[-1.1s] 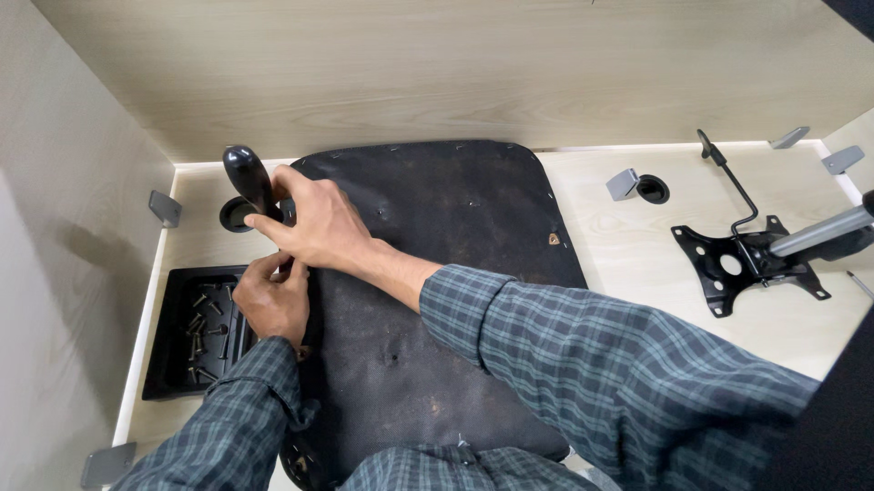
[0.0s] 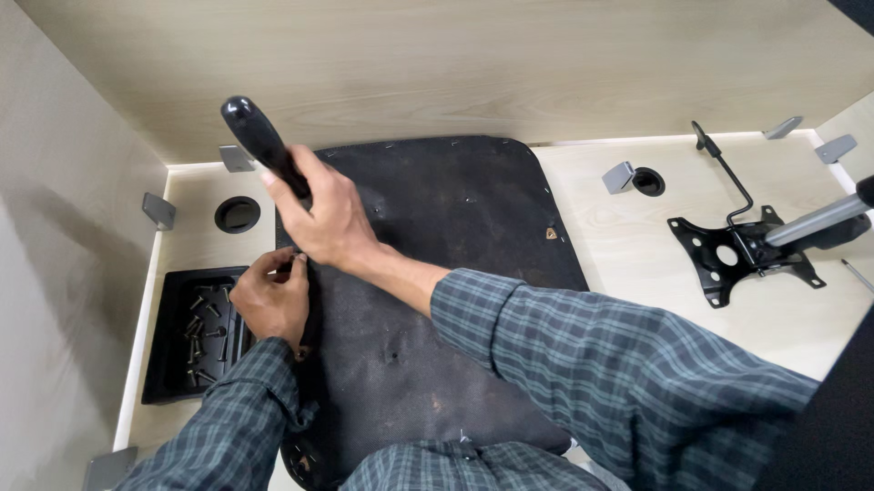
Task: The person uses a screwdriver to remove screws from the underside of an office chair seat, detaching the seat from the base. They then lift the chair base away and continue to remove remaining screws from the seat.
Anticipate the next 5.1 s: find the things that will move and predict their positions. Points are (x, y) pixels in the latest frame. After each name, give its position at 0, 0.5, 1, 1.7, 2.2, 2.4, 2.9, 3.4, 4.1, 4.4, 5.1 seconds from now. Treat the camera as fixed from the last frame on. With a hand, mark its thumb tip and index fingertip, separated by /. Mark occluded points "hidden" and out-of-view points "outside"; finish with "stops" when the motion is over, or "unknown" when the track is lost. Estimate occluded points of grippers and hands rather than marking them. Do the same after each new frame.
black-handled screwdriver: (284, 169) (373, 269) (372, 272) (373, 271) (373, 272) (373, 271) (375, 270) (375, 270) (376, 266) (362, 193) (295, 207)
left hand: (300, 258)/(288, 252) (305, 258)/(268, 244) (303, 263)/(293, 242) (297, 265)/(301, 244) (303, 255)/(304, 249) (305, 254)/(301, 248) (295, 261)/(286, 253) (313, 257)/(300, 246) (300, 263)/(293, 254) stops
right hand: (269, 183)/(282, 171) (346, 261)/(360, 277) (347, 271)/(359, 277) (349, 271)/(373, 261) (347, 271)/(366, 266) (349, 273)/(375, 260) (352, 272)/(380, 254) (352, 272)/(377, 259) (352, 256)/(361, 269) (341, 177)/(352, 200) (273, 213)/(284, 215)

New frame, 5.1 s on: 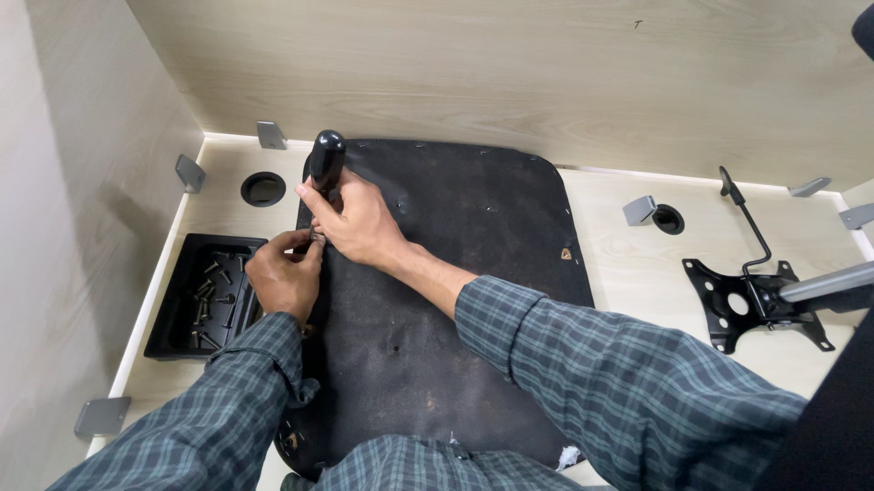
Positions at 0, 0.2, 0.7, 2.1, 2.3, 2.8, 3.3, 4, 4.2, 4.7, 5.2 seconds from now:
black-handled screwdriver: (322, 188) (319, 191) (321, 188) (302, 192) (302, 193) (299, 197) (334, 140) (377, 255) stops
right hand: (302, 191)/(310, 195) (300, 191)/(310, 195) (298, 190)/(309, 196) (289, 205)/(306, 174) (287, 207)/(307, 181) (284, 212)/(306, 191) (325, 156)/(329, 144) (352, 249)/(349, 261) stops

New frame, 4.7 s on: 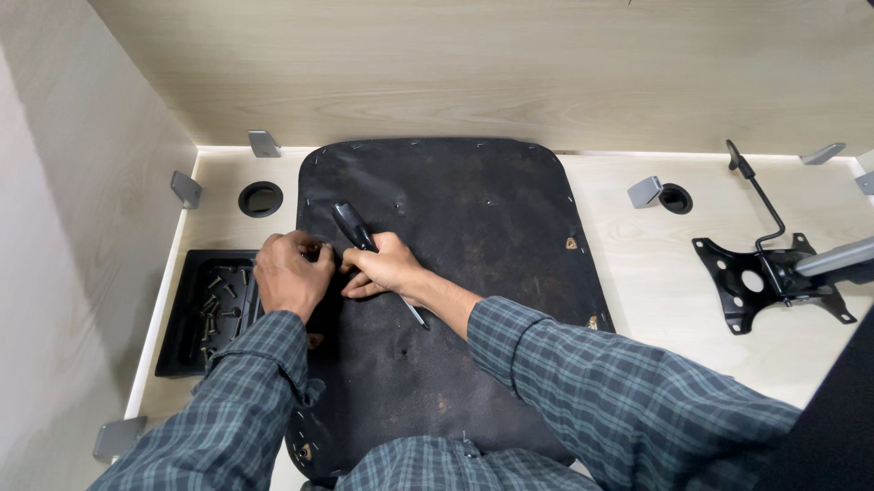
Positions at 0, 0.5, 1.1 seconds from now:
left hand: (326, 249)/(313, 245) (321, 245)/(291, 229) (320, 249)/(310, 243)

